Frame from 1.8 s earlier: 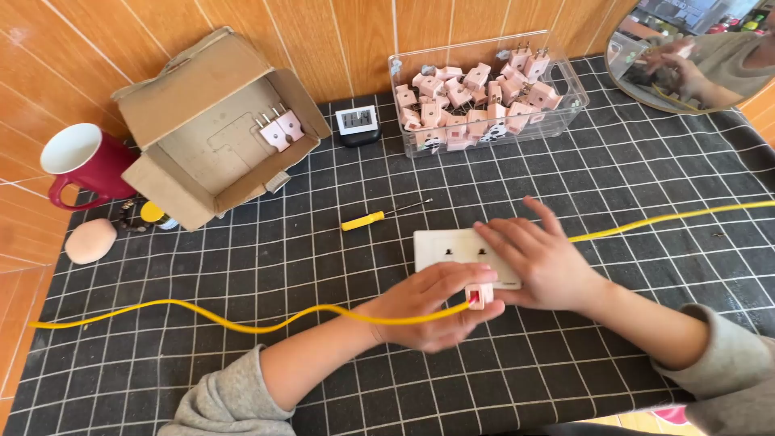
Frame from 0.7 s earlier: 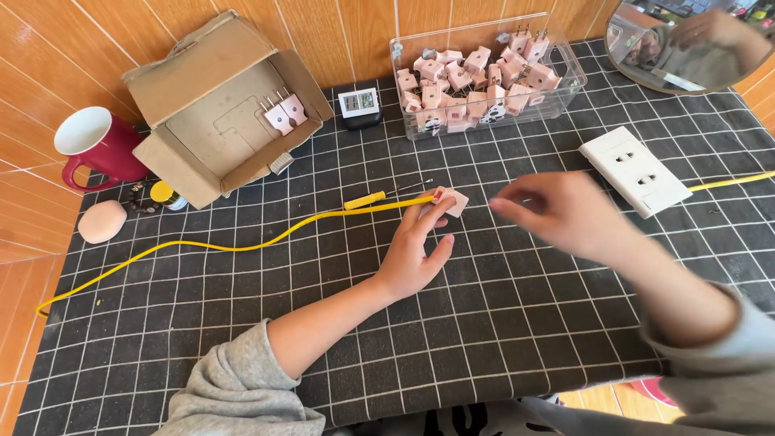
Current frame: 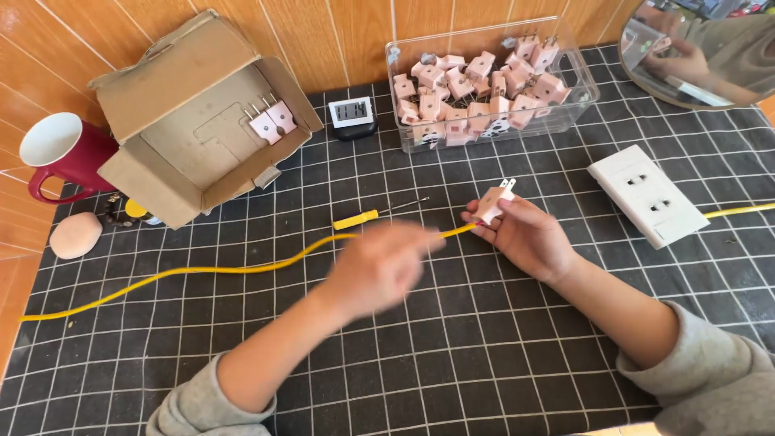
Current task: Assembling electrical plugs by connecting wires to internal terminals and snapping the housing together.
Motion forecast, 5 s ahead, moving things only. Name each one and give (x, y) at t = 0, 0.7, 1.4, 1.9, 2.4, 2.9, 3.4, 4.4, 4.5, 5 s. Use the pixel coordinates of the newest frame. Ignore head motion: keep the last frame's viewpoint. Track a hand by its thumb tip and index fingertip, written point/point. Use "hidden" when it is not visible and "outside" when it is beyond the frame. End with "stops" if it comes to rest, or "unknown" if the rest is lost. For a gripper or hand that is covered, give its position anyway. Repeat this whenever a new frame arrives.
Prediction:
long yellow cable: (248, 270) (259, 285) (261, 286) (257, 286) (255, 282) stops
yellow-handled screwdriver: (373, 214) (431, 234) (434, 242) (432, 241) (424, 227) stops
pink plug housing body: (492, 205) (496, 216) stops
metal plug prong: (510, 184) hidden hidden (488, 192) (490, 190) (487, 193) (487, 194) (491, 191) stops
metal plug prong: (503, 183) hidden hidden (480, 193) (483, 190) (481, 193) (481, 194) (485, 191) stops
left hand: (418, 256)/(436, 253) (428, 243)/(435, 228) (426, 245)/(443, 248) (429, 255)/(443, 249) (422, 231)/(427, 221) (405, 223)/(414, 217) (415, 229)/(418, 204) (414, 228)/(420, 227) (422, 238)/(427, 211) (416, 233)/(425, 216)
right hand: (500, 199)/(482, 202) (513, 206)/(474, 199) (510, 208)/(473, 203) (500, 211)/(474, 205) (495, 210)/(476, 198) stops

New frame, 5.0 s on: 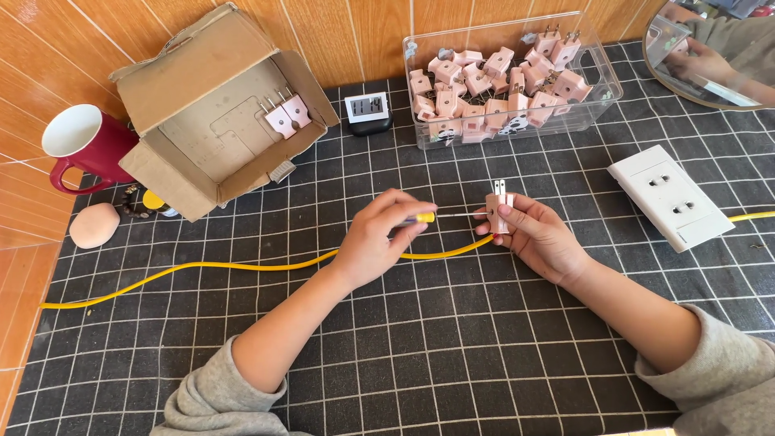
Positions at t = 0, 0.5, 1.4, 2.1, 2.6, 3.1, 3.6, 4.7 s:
yellow-handled screwdriver: (427, 217) (427, 221) (426, 222) (435, 279) (433, 281) (437, 281) (441, 288) (434, 223)
pink plug housing body: (501, 213) (501, 215) (510, 217) (526, 213) (524, 214) (532, 198) (555, 189) (555, 189)
pink plug housing cover: hidden hidden (492, 218) (505, 221) (501, 205) (522, 196) hidden (527, 190)
metal plug prong: (503, 187) (502, 190) (510, 190) (517, 201) (507, 187) (502, 190) (504, 200) (511, 201)
metal plug prong: (496, 187) (496, 190) (502, 190) (501, 189) (501, 188) (495, 191) (499, 204) (492, 198)
left hand: (424, 224)/(434, 207) (422, 217)/(431, 205) (423, 218)/(426, 212) (453, 271)/(450, 257) (454, 265)/(453, 259) (450, 267)/(453, 258) (453, 271)/(454, 262) (425, 228)/(440, 214)
right hand: (501, 206)/(485, 197) (498, 211)/(484, 200) (495, 211)/(485, 200) (503, 205)/(494, 202) (518, 187)/(495, 185) (519, 213)/(527, 175) (513, 207)/(508, 197) (516, 206)/(510, 202)

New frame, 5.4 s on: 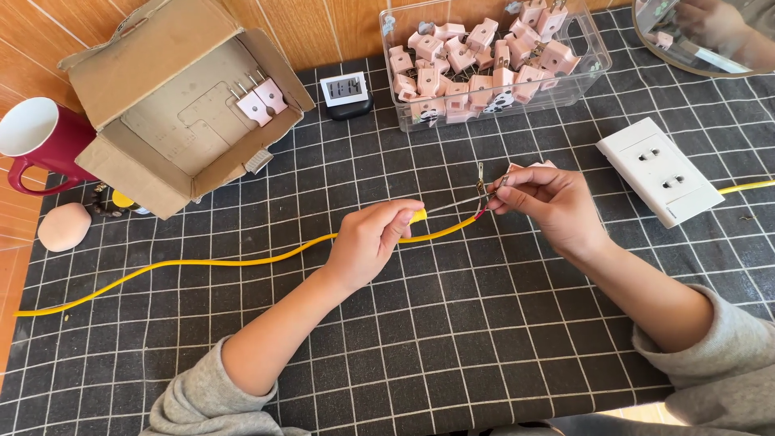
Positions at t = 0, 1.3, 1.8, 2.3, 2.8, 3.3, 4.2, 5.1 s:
yellow-handled screwdriver: (419, 216) (433, 245) (436, 250) (419, 214) stops
metal plug prong: (480, 174) (478, 182) (479, 201) stops
left hand: (407, 217)/(421, 208) (426, 250)/(427, 241) (429, 251)/(431, 241) (420, 223)/(424, 205) (412, 213)/(422, 198) (411, 212)/(422, 198) (416, 216)/(426, 203) (412, 210)/(422, 209)
right hand: (502, 191)/(503, 187) (505, 182)/(501, 179) (503, 181)/(491, 170) (503, 185)/(494, 181) (500, 188)/(492, 185) (499, 189)/(493, 186) stops

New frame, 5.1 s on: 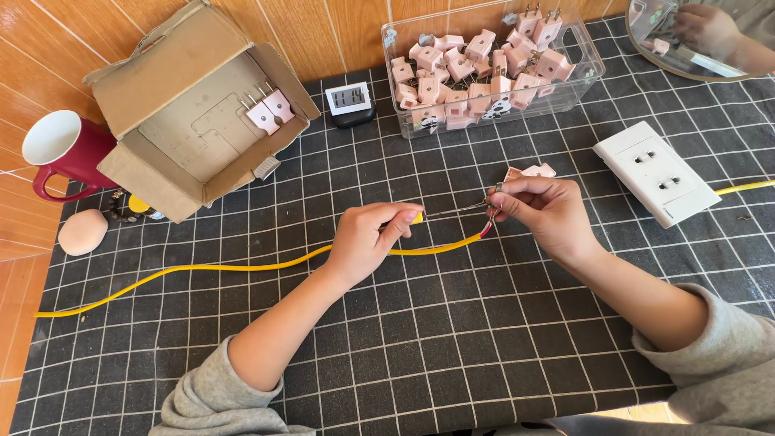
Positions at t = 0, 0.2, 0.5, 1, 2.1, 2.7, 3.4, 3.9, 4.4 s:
long yellow cable: (259, 268) (261, 267) (258, 267) (233, 253) (230, 235) stops
yellow-handled screwdriver: (418, 217) (415, 213) (435, 260) (399, 202) (446, 267) (446, 263) (444, 267) (448, 272) (420, 214)
pink plug housing body: (540, 172) (540, 172) (540, 172) (540, 172) (540, 172) (537, 169) (471, 254) (470, 259) (489, 222)
metal plug prong: (498, 191) (500, 188) (499, 187) (506, 181) (463, 258) (463, 258) (463, 253) (464, 255) (480, 216)
left hand: (413, 212)/(422, 211) (418, 214)/(410, 210) (429, 261)/(424, 250) (395, 205)/(394, 194) (441, 254)/(448, 252) (438, 255)/(446, 252) (441, 253)/(450, 249) (442, 255)/(453, 250) (425, 227)/(414, 186)
right hand: (495, 197)/(494, 194) (496, 192)/(494, 188) (497, 191)/(493, 183) (511, 176)/(508, 176) (489, 224)/(478, 206) (534, 185)/(530, 148) (460, 267)/(454, 272) (461, 275)/(447, 267) (478, 226)/(470, 226)

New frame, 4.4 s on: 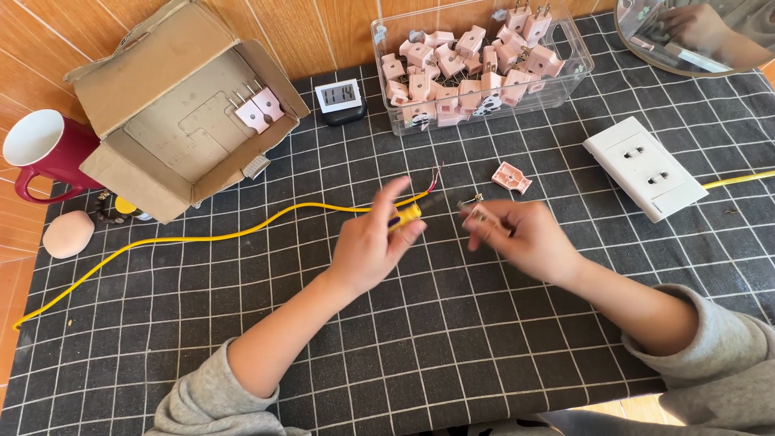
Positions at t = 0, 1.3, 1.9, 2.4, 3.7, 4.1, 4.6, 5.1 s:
yellow-handled screwdriver: (413, 212) (420, 230) (427, 225) (424, 233) (414, 211) (410, 213) (433, 247) (442, 263)
pink plug housing body: (482, 219) (497, 206) (496, 209) (495, 210) (503, 187) (500, 194) (491, 206) (483, 218)
metal plug prong: (473, 213) (484, 196) (482, 198) (480, 201) (500, 170) (497, 172) (491, 184) (476, 195)
metal plug prong: (472, 200) (472, 200) (472, 200) (472, 200) (472, 200) (472, 200) (451, 222) (449, 224)
left hand: (418, 225)/(407, 184) (418, 237)/(436, 223) (426, 236)/(438, 222) (427, 245)/(426, 220) (418, 220)/(421, 203) (426, 225)/(426, 206) (432, 239)/(440, 223) (440, 254)/(447, 239)
right hand: (471, 223)/(463, 223) (489, 210)/(482, 203) (489, 215)/(481, 204) (487, 216)/(477, 206) (487, 181)/(479, 199) (497, 175)/(484, 198) (491, 187)/(478, 211) (477, 198)/(469, 228)

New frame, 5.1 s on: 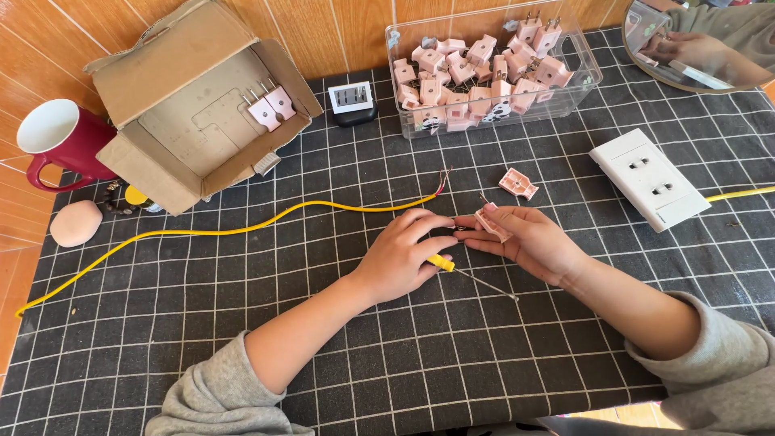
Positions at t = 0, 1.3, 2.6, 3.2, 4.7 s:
yellow-handled screwdriver: (448, 265) (443, 278) (399, 191) (425, 218) (425, 222)
pink plug housing body: (492, 222) (480, 240) (495, 208) stops
metal plug prong: (484, 200) (472, 219) (495, 187) stops
metal plug prong: (457, 226) (460, 253) (484, 194) (488, 185) (489, 187)
left hand: (446, 256)/(454, 242) (442, 256)/(454, 248) (406, 202)/(399, 180) (423, 227)/(427, 211) (425, 228)/(422, 218)
right hand: (485, 202)/(476, 231) (470, 228)/(466, 253) (487, 200)/(476, 213) (492, 201)/(482, 205) (492, 203)/(484, 208)

